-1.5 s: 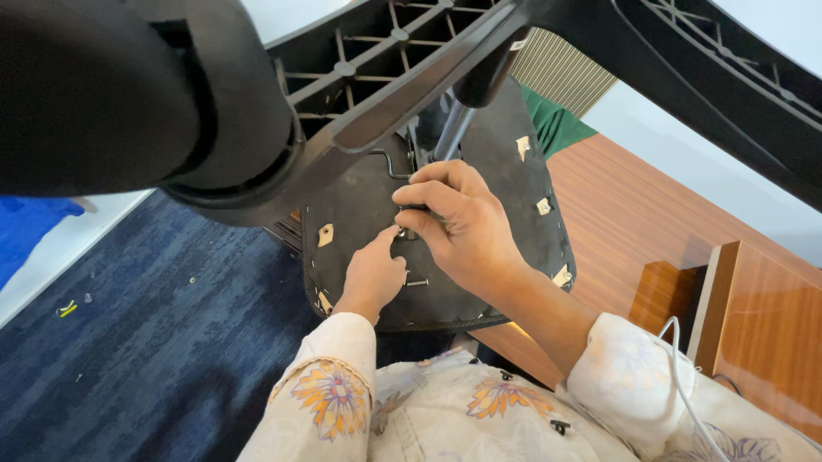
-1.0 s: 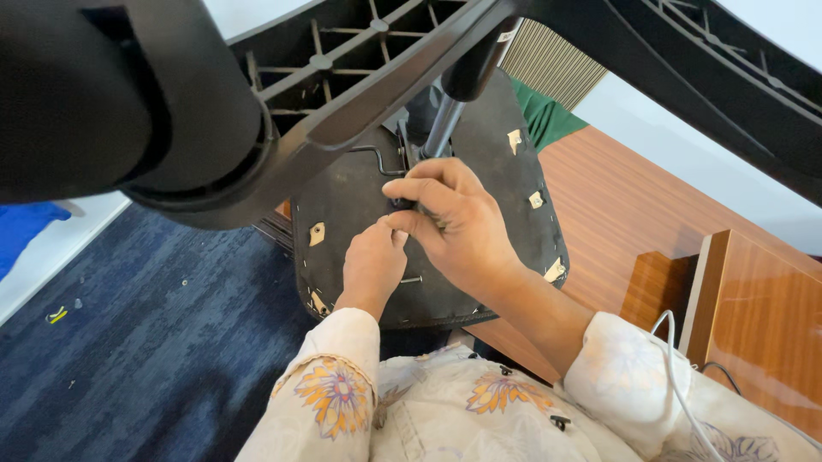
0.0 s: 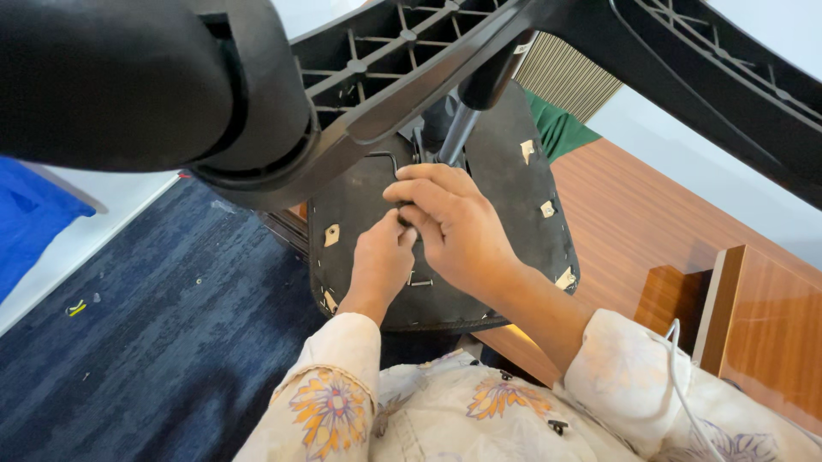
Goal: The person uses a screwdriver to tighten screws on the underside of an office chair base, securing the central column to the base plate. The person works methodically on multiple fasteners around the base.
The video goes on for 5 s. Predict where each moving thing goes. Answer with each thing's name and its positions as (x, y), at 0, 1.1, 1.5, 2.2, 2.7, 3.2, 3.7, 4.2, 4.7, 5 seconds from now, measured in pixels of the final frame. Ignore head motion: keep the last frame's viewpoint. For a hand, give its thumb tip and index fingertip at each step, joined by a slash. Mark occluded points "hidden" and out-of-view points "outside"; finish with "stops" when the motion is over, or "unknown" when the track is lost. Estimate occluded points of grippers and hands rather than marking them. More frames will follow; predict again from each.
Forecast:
left hand: (412, 229)/(406, 226) (410, 245)/(404, 239) (410, 254)/(405, 241) (406, 250)/(405, 242) (402, 247)/(402, 237) (402, 249)/(401, 243) (409, 234)/(409, 232) (410, 243)/(406, 237) (406, 250)/(407, 234) (404, 255)/(402, 232)
right hand: (408, 211)/(393, 194) (400, 222)/(381, 196) (412, 222)/(385, 194) (409, 224)/(389, 200) (419, 217)/(403, 190) (410, 224)/(406, 197) (401, 233)/(400, 195) (402, 234)/(403, 202) (404, 231)/(406, 202) (410, 220)/(406, 196)

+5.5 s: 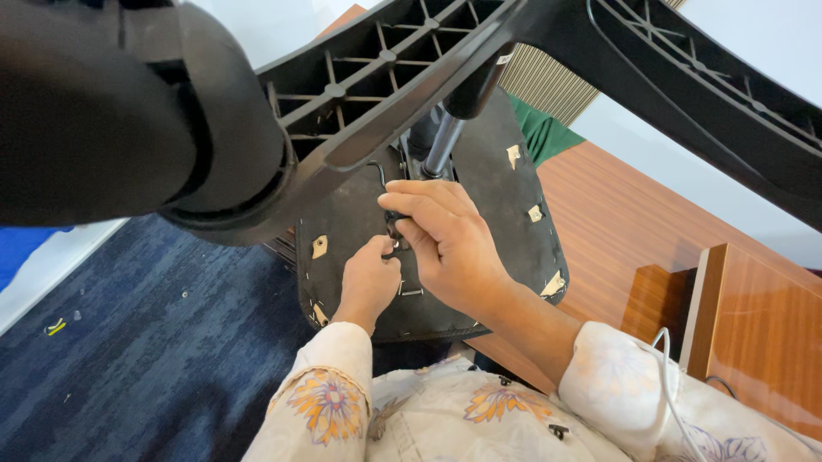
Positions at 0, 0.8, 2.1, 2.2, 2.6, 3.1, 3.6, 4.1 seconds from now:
right hand: (400, 224)/(386, 203) (394, 229)/(388, 212) (395, 238)/(384, 225) (400, 239)/(383, 226) (389, 238)/(384, 226) (390, 243)/(388, 219) (389, 243)/(374, 226) (407, 224)/(387, 203)

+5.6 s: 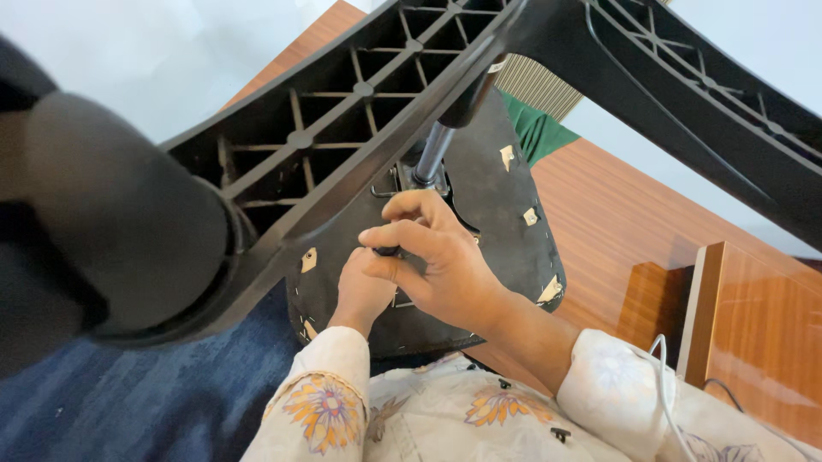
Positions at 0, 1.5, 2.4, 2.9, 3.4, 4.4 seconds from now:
black-handled screwdriver: (387, 248) (407, 227) (406, 238) (424, 233) (394, 253) (375, 246)
left hand: (398, 256)/(399, 244) (394, 266)/(386, 247) (393, 264)/(385, 244) (395, 267)/(386, 245) (392, 268)/(386, 245) (389, 278)/(381, 258)
right hand: (371, 268)/(370, 238) (404, 240)/(409, 216) (412, 256)/(401, 218) (421, 246)/(426, 216) (386, 268)/(389, 240) (370, 269)/(375, 229)

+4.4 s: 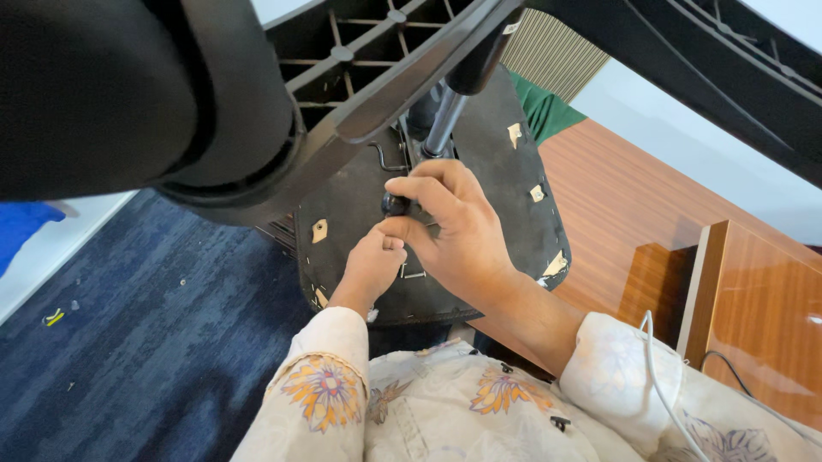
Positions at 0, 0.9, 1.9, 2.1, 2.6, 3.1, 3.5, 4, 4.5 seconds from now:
black-handled screwdriver: (394, 205) (411, 199) (407, 211) (404, 202) (405, 196) (392, 208) (388, 203) (402, 211) (401, 219)
left hand: (402, 252)/(394, 233) (392, 241)/(389, 221) (406, 248)/(392, 215) (404, 248)/(391, 214) (404, 251)/(390, 216) (406, 255)/(393, 221) (411, 250)/(395, 221) (402, 256)/(388, 219) (402, 258)/(387, 221)
right hand: (388, 229)/(394, 188) (398, 211)/(402, 183) (396, 224)/(393, 196) (413, 207)/(398, 183) (404, 209)/(399, 180) (388, 229)/(384, 195) (386, 225)/(384, 189) (411, 217)/(395, 199) (405, 228)/(396, 215)

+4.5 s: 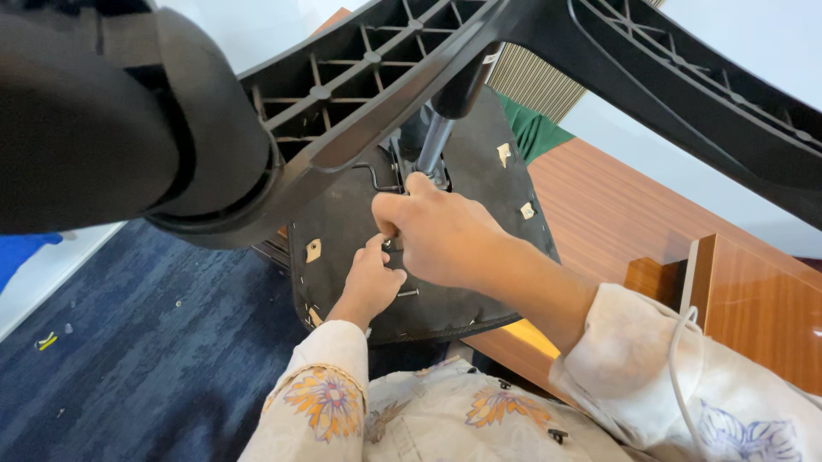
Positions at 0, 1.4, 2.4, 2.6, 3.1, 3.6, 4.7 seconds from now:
black-handled screwdriver: (396, 236) (396, 225) (393, 214) (393, 211) (388, 214) (392, 204) (399, 205)
right hand: (400, 245)/(390, 232) (412, 229)/(398, 204) (375, 242)/(377, 205) (392, 218)/(395, 196) (382, 231)/(364, 203) (385, 222)/(381, 189) (394, 202)/(386, 184)

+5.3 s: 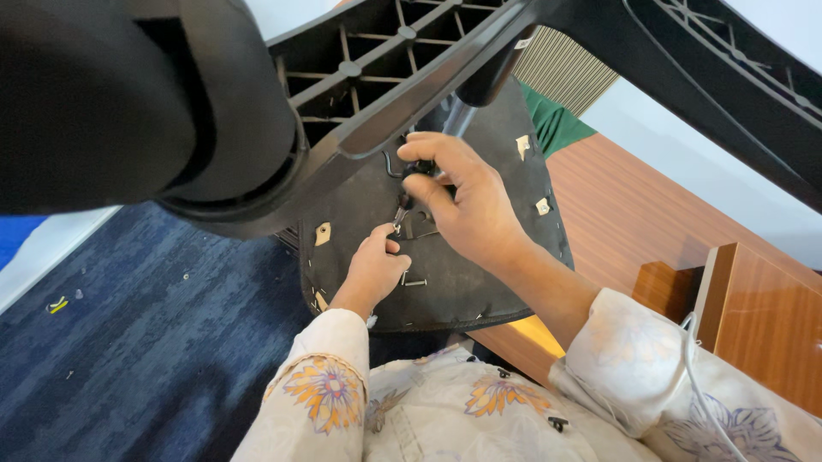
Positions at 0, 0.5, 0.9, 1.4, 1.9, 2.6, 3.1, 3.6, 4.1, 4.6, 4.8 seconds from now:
black-handled screwdriver: (416, 178) (415, 189) (412, 185) (419, 179) (419, 188) (418, 193) (414, 194) (413, 194) (416, 198) (419, 189) (416, 191)
left hand: (404, 263)/(391, 228) (402, 263)/(393, 230) (400, 263)/(389, 227) (408, 209)/(406, 183) (434, 205)/(407, 198) (415, 209)/(414, 197) (418, 214)/(411, 196) (418, 214)/(401, 209) (421, 213)/(412, 207) (424, 213)/(415, 201) (419, 205)/(409, 207)
right hand: (413, 185)/(409, 157) (399, 208)/(398, 177) (397, 204)/(395, 168) (413, 191)/(415, 154) (416, 184)/(421, 152) (394, 203)/(410, 185) (412, 194)/(410, 185) (407, 200)/(420, 183) (407, 204)/(409, 192) (418, 195)/(418, 169) (413, 201)/(409, 166)

